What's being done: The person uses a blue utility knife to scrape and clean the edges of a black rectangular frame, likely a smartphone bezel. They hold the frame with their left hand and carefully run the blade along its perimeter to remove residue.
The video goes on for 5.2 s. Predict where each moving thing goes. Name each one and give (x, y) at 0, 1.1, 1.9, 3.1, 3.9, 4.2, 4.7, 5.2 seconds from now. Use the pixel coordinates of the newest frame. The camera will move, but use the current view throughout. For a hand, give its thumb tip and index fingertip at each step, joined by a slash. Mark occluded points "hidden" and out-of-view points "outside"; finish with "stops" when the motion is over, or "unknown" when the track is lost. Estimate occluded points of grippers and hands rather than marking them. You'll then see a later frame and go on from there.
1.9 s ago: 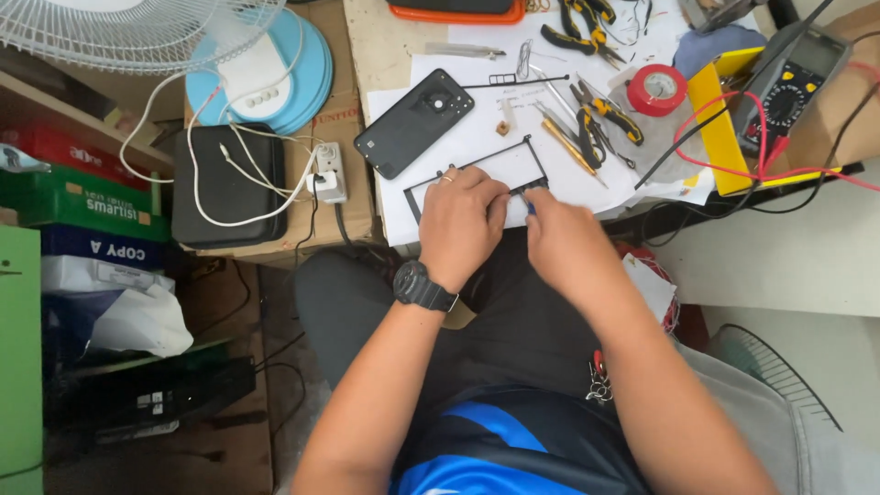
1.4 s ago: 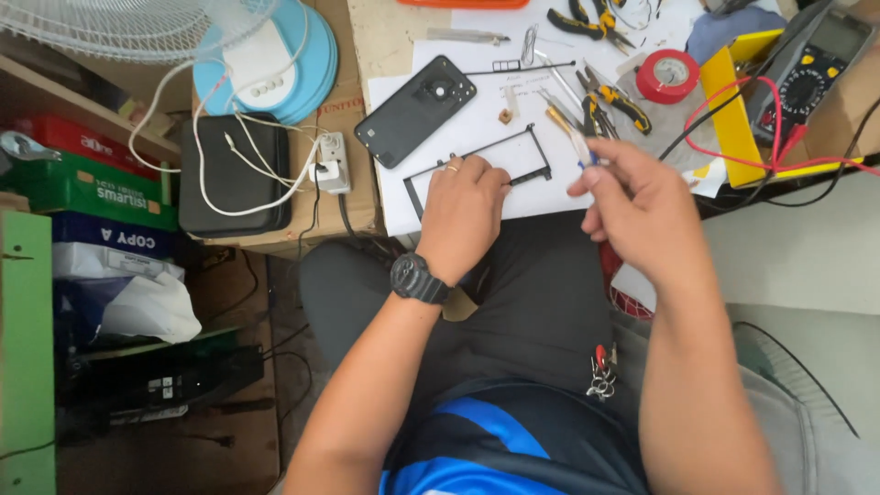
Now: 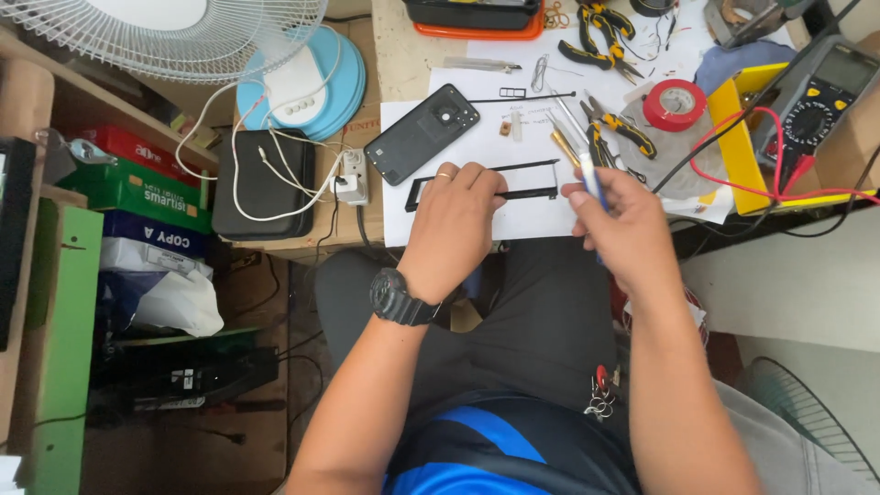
blue utility knife: (590, 179) (562, 193) (534, 208) stops
left hand: (498, 197)/(498, 193) (495, 208)/(501, 208) stops
right hand: (578, 195)/(579, 175) (584, 211)/(548, 182) (560, 212)/(539, 205) (561, 213)/(542, 218) (559, 215)/(540, 216) (563, 219)/(543, 218) (583, 221)/(538, 205) (570, 211)/(533, 202)

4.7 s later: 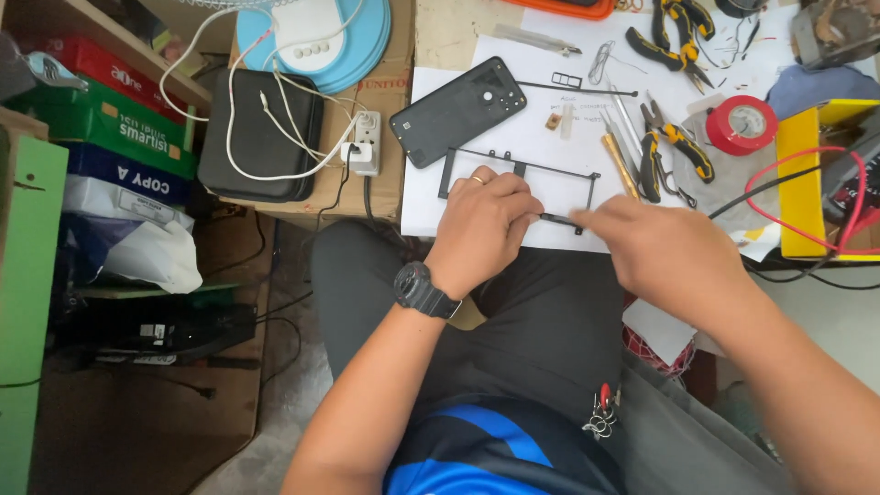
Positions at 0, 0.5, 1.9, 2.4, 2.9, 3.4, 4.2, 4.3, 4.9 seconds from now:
blue utility knife: (571, 221) (570, 220) (561, 220) (559, 220) (557, 219) (558, 220) (554, 217) (561, 220) (587, 203)
right hand: (626, 244)/(577, 216) (613, 229)/(574, 213) (611, 231)/(585, 237) (612, 229)/(591, 239) (604, 231)/(588, 240) (605, 227)/(587, 235) (599, 225)/(580, 236) (599, 225)/(579, 235) (589, 210)/(585, 230)

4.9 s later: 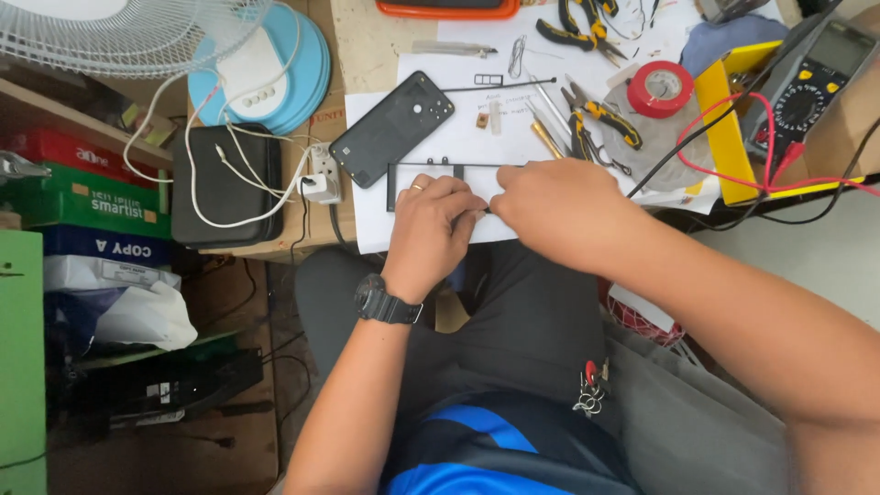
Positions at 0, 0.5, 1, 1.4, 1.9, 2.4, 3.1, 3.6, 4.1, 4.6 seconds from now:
blue utility knife: (521, 191) (539, 169) (548, 215) (547, 208) (534, 223) (532, 230) (524, 227) (514, 212) hidden hidden
right hand: (528, 197)/(529, 216) (558, 180)/(529, 162) (554, 220)/(536, 203) (559, 220)/(542, 199) (534, 227)/(527, 208) (529, 231)/(522, 218) (526, 231)/(520, 220) (523, 218)/(523, 221) stops

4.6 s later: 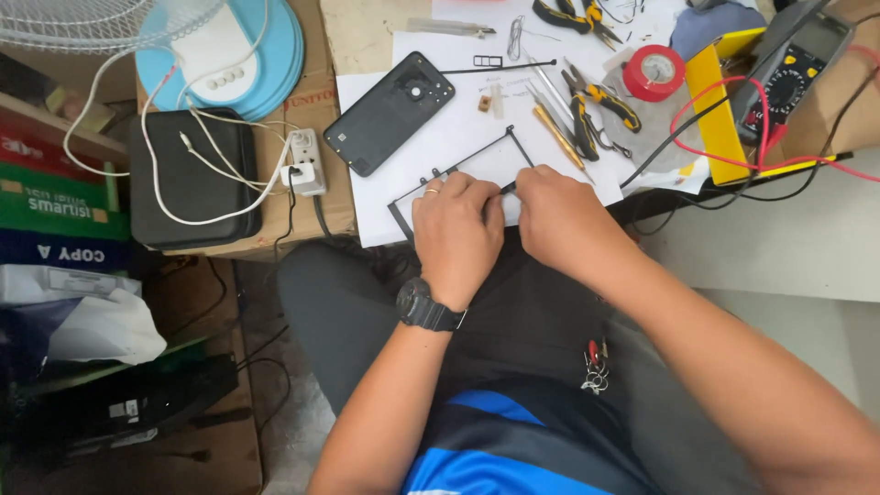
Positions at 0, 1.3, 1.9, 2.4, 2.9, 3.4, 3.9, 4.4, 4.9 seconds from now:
black rectangular phone frame: (461, 187) (463, 190) (463, 191) (463, 191) (464, 190) (465, 190) (473, 179) (481, 174) (510, 166)
blue utility knife: hidden hidden hidden hidden hidden hidden (562, 201) (594, 198) (644, 157)
left hand: (493, 199)/(494, 197) (493, 200)/(495, 197) (492, 200)/(495, 197) (493, 199)/(496, 196) (493, 200)/(496, 199) (494, 197)/(496, 197) (506, 184)/(504, 182) (509, 175)/(506, 170) (526, 170)/(530, 164)
right hand: (534, 203)/(529, 212) (532, 194)/(520, 202) (530, 204)/(521, 208) (525, 211)/(525, 213) (526, 205)/(521, 208) (524, 208)/(527, 210) (570, 216)/(547, 182) (609, 209)/(587, 192) (628, 173)/(625, 150)

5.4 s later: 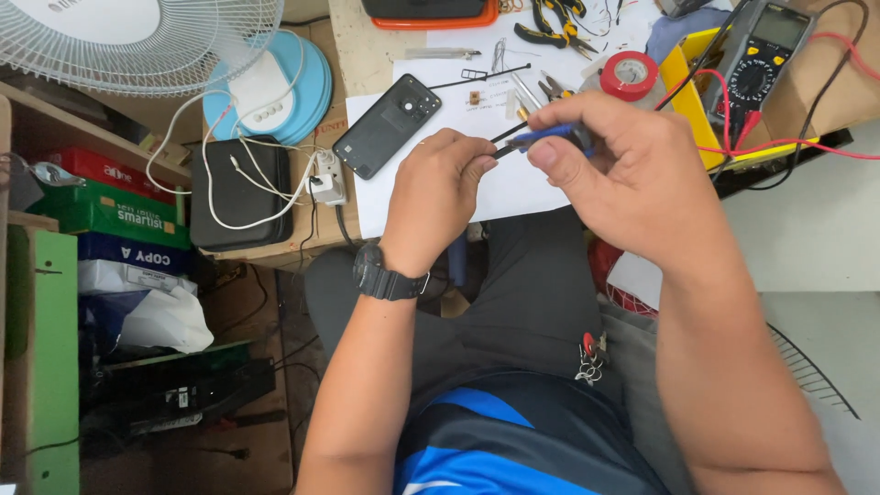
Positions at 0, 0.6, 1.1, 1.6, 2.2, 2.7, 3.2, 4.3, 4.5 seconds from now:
black rectangular phone frame: (474, 154) (453, 185) (460, 186) stops
blue utility knife: (550, 136) (521, 185) (528, 207) (524, 204) (523, 204) (521, 205) (522, 207) (525, 194) (545, 184)
left hand: (487, 158)/(493, 155) (480, 185)/(478, 181) (489, 191)/(489, 191) stops
right hand: (536, 146)/(538, 132) (531, 190)/(528, 176) (533, 216)/(540, 224) (534, 217)/(540, 230) (532, 217)/(539, 227) (528, 221)/(534, 226) (527, 222)/(532, 225) (533, 204)/(542, 216) (540, 195)/(545, 180)

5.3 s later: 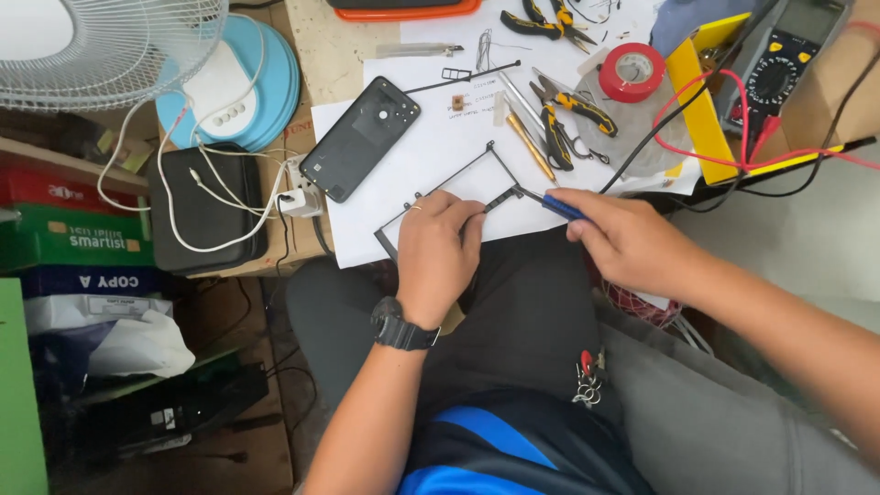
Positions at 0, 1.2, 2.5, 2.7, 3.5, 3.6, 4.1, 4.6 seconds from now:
blue utility knife: (564, 208) (551, 172) (530, 176) (531, 178) (528, 170) (537, 167) (537, 176) (526, 180)
right hand: (581, 221)/(552, 192) (555, 183)/(522, 184) (547, 177)/(516, 184) (542, 182)/(514, 186) (543, 177)/(514, 177) (549, 174)/(515, 179) (545, 183)/(507, 189) (541, 183)/(509, 190)

